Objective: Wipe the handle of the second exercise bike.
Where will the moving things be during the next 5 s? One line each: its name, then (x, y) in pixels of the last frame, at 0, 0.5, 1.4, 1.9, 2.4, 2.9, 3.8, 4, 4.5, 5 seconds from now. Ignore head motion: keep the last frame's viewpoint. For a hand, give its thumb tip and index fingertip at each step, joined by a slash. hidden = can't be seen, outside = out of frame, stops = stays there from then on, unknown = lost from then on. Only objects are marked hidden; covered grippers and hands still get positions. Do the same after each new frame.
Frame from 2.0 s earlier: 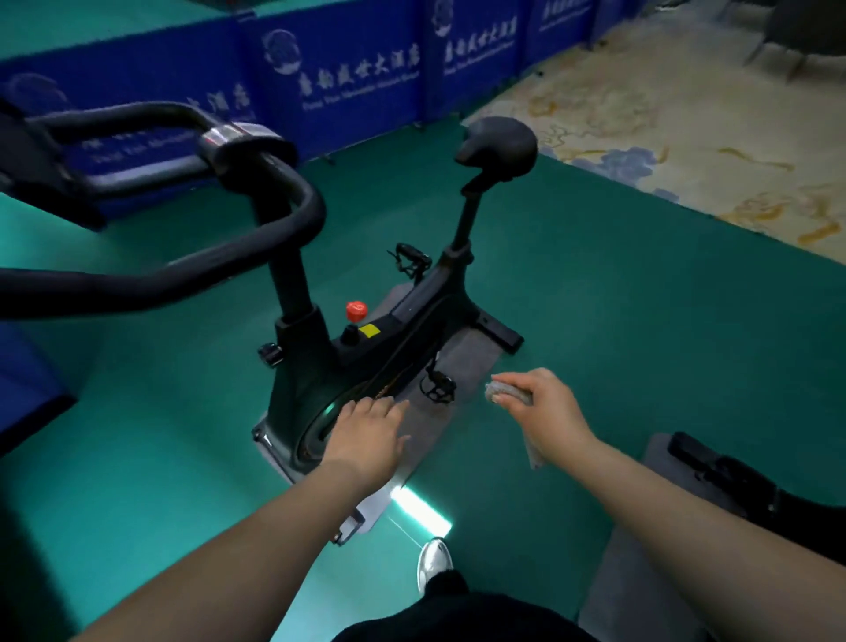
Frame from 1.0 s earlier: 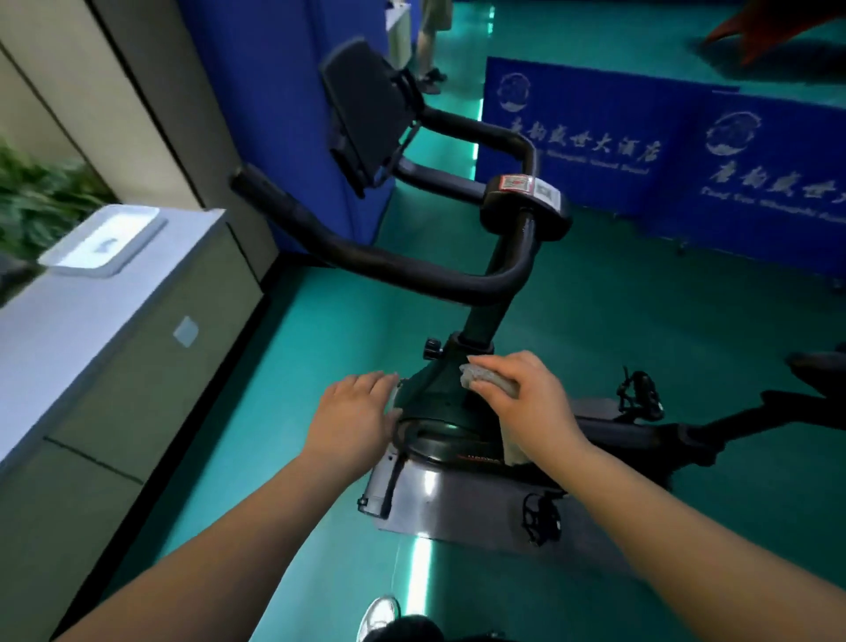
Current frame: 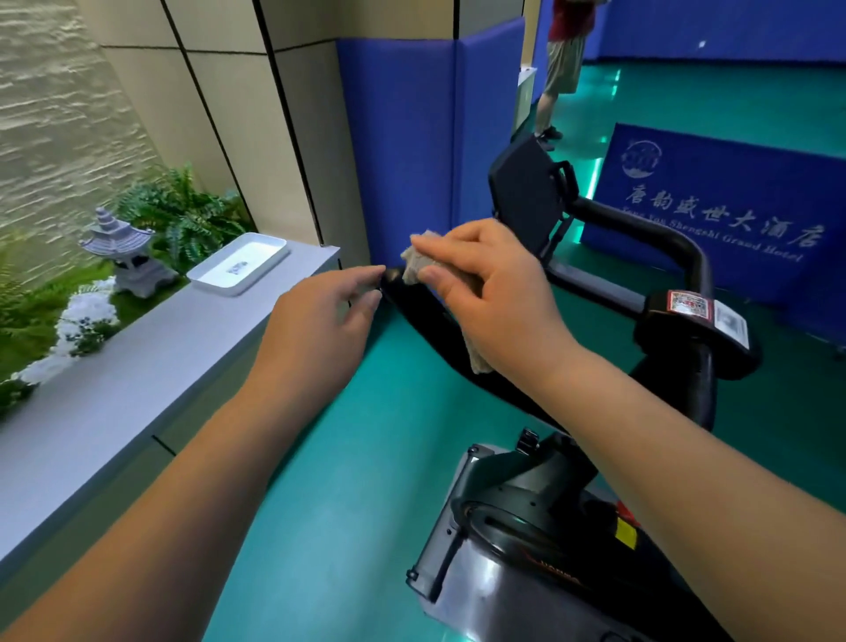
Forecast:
small grey cleaning cloth: (449, 285) (442, 289) (453, 321) (465, 325) (491, 348) (504, 363) (577, 396) (542, 383) (531, 375) (566, 387)
left hand: (374, 288)/(387, 261) (380, 272)/(392, 261) (385, 280)/(386, 262) (392, 285)/(387, 260) (405, 307)/(385, 266) (441, 343)/(431, 304) (446, 350)/(433, 309) (446, 356)/(435, 311) (444, 362)/(433, 313) (464, 384)/(459, 345)
right hand: (429, 266)/(421, 236) (418, 278)/(412, 258) (430, 271)/(412, 271) (435, 308)/(430, 288) (453, 327)/(451, 315) (462, 342)/(465, 332) (516, 382)/(527, 371) (483, 360)/(494, 351) (475, 343)/(482, 340) (505, 368)/(514, 359)

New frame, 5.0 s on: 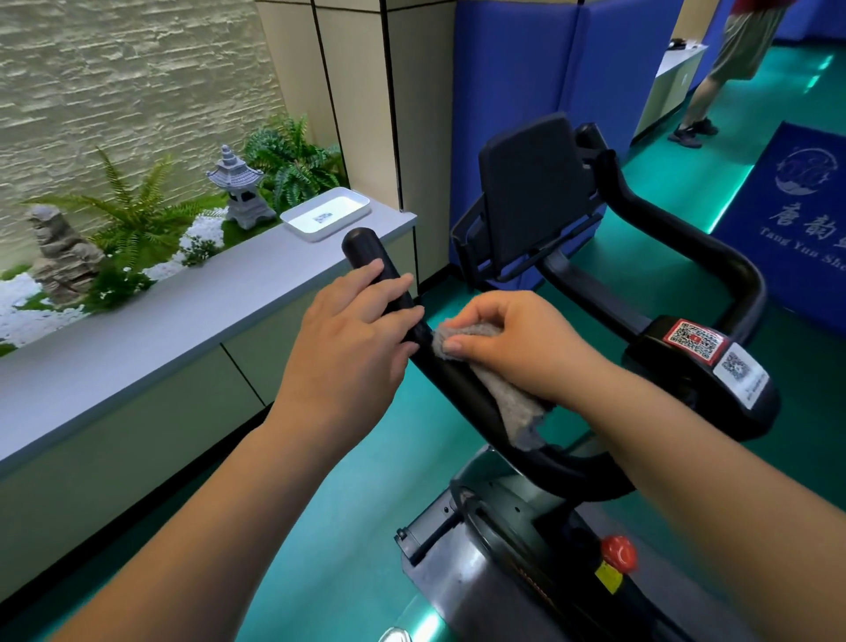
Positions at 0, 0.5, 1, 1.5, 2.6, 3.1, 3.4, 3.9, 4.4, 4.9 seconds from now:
small grey cleaning cloth: (494, 380) (537, 424) (578, 481) (652, 485) (687, 469) (680, 452) (687, 435) (697, 459) (679, 466) (660, 469)
left hand: (405, 352)/(410, 314) (443, 385)/(434, 346) (473, 420)/(465, 376) (496, 418)/(487, 387) (539, 432)/(520, 411) (540, 429)/(522, 414) (545, 425)/(524, 416) (540, 424)/(522, 417) (537, 422)/(520, 411) (511, 409)/(501, 391)
right hand: (440, 345)/(447, 338) (474, 392)/(486, 383) (521, 457)/(517, 442) (612, 479)/(595, 457) (654, 450)/(646, 425) (653, 440)/(642, 420) (648, 398)/(639, 402) (623, 414)/(609, 410) (585, 437)/(579, 439) (562, 436)/(563, 445)

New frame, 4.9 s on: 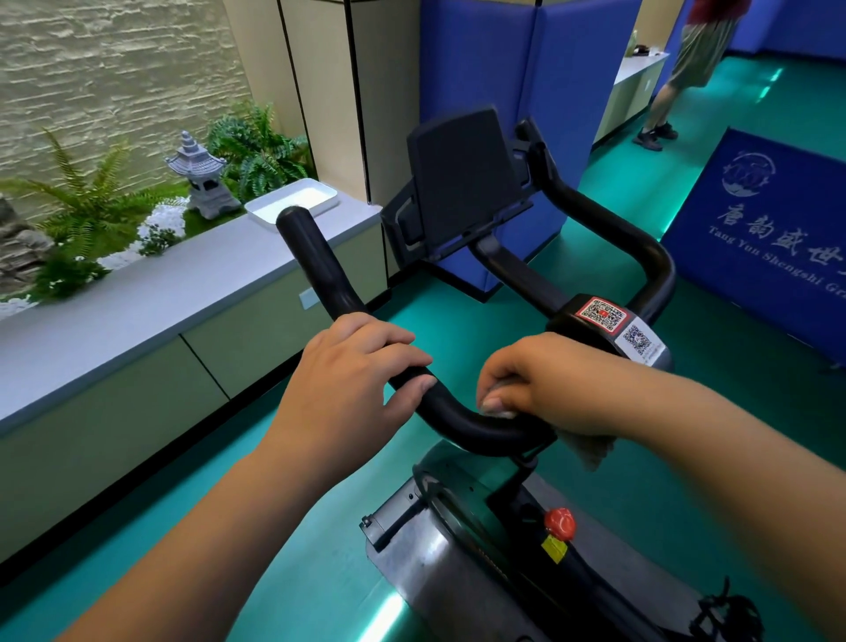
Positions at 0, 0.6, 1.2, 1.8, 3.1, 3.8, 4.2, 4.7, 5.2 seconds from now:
small grey cleaning cloth: (562, 426) (480, 415) (525, 418) (569, 448) (527, 492) (500, 499) (455, 507) (443, 501) (401, 471)
left hand: (429, 374)/(427, 361) (406, 352)/(410, 351) (407, 365)/(407, 352) (523, 414)/(521, 407) (472, 406)/(465, 389) (424, 401)/(428, 368) (425, 389)/(427, 366) (409, 387)/(422, 362) (372, 359)/(392, 334)
right hand: (481, 401)/(480, 408) (419, 345)/(425, 351) (491, 425)/(480, 401) (609, 395)/(584, 394) (553, 438)/(560, 449) (530, 448)/(539, 453) (480, 451)/(497, 454) (465, 453)/(480, 454) (415, 426)/(421, 418)

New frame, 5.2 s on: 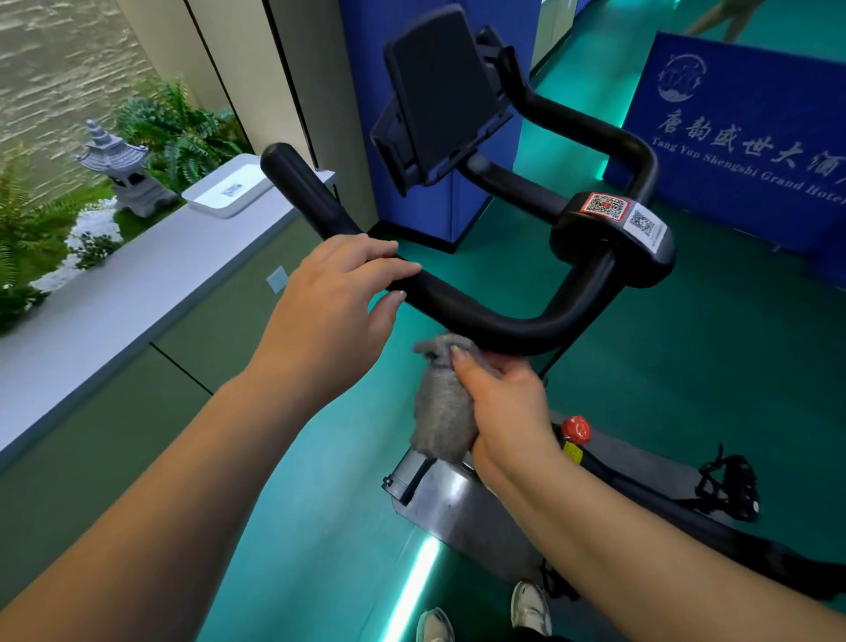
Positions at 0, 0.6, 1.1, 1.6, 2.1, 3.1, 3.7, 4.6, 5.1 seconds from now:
small grey cleaning cloth: (444, 397) (402, 373) (375, 357) (348, 333) (307, 297) (402, 367) (418, 348) (389, 265) (319, 185)
left hand: (396, 292)/(408, 265) (372, 270)/(399, 254) (336, 225)/(350, 219) (313, 200)/(335, 195) (307, 184)/(331, 178) (349, 215)/(357, 221) (348, 214)/(355, 222) (298, 190)/(304, 139) (257, 168)/(281, 127)
right hand: (449, 351)/(451, 345) (404, 322)/(404, 328) (383, 313)/(384, 310) (366, 295)/(369, 286) (324, 260)/(326, 257) (414, 327)/(421, 317) (425, 316)/(441, 293) (379, 270)/(382, 226) (316, 176)/(304, 135)

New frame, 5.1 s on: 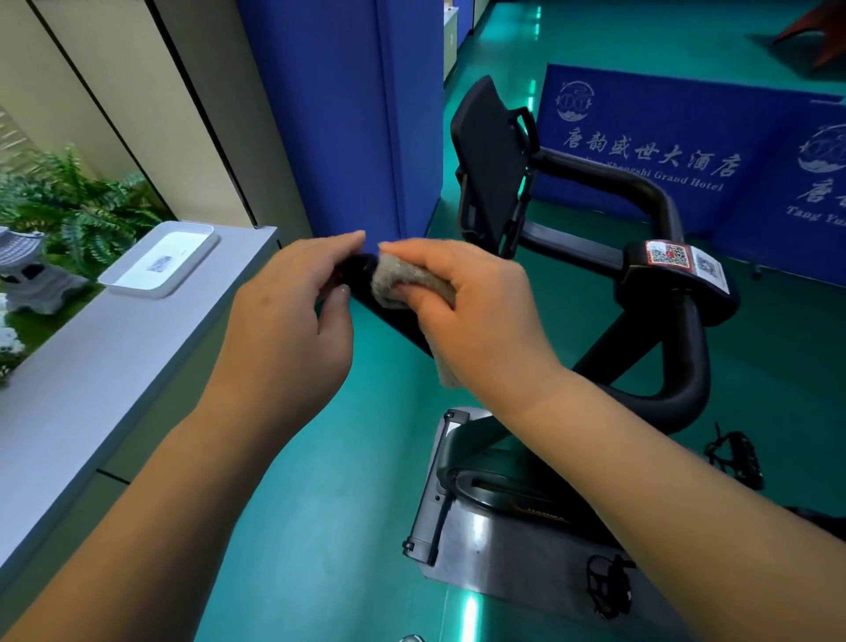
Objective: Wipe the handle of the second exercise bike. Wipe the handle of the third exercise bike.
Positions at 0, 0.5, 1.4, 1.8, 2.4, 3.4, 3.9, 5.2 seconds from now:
small grey cleaning cloth: (416, 294) (433, 302) (444, 313) (488, 364) (457, 498) outside hidden hidden
left hand: (339, 287)/(357, 234) (347, 286)/(363, 242) (368, 293)/(364, 242) (377, 305)/(356, 244) (282, 590)/(248, 524) unknown
right hand: (411, 284)/(392, 241) (389, 289)/(389, 262) (430, 300)/(423, 263) (462, 358)/(445, 333) (416, 504)/(382, 490) outside unknown

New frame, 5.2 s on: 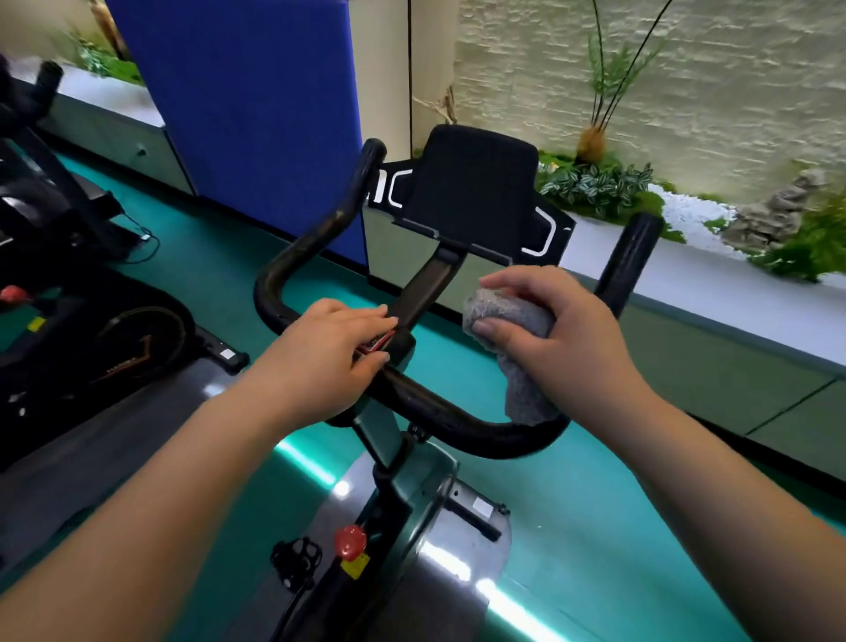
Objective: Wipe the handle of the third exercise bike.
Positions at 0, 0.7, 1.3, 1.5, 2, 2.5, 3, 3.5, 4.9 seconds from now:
small grey cleaning cloth: (516, 342) (430, 387) (400, 378) (427, 402) (435, 403) (440, 389) (440, 386) (415, 367) (472, 433)
left hand: (383, 351)/(394, 313) (371, 358)/(390, 319) (367, 357)/(387, 323) (369, 356)/(389, 322) (369, 359)/(387, 321) (369, 359)/(386, 323) (366, 356)/(388, 324) (367, 356)/(388, 325) (408, 404)/(421, 387)
right hand: (471, 324)/(475, 285) (410, 396)/(411, 378) (377, 385)/(378, 368) (397, 418)/(412, 399) (409, 416)/(414, 396) (414, 388)/(414, 372) (399, 362)/(417, 371) (388, 371)/(400, 367) (453, 431)/(452, 404)

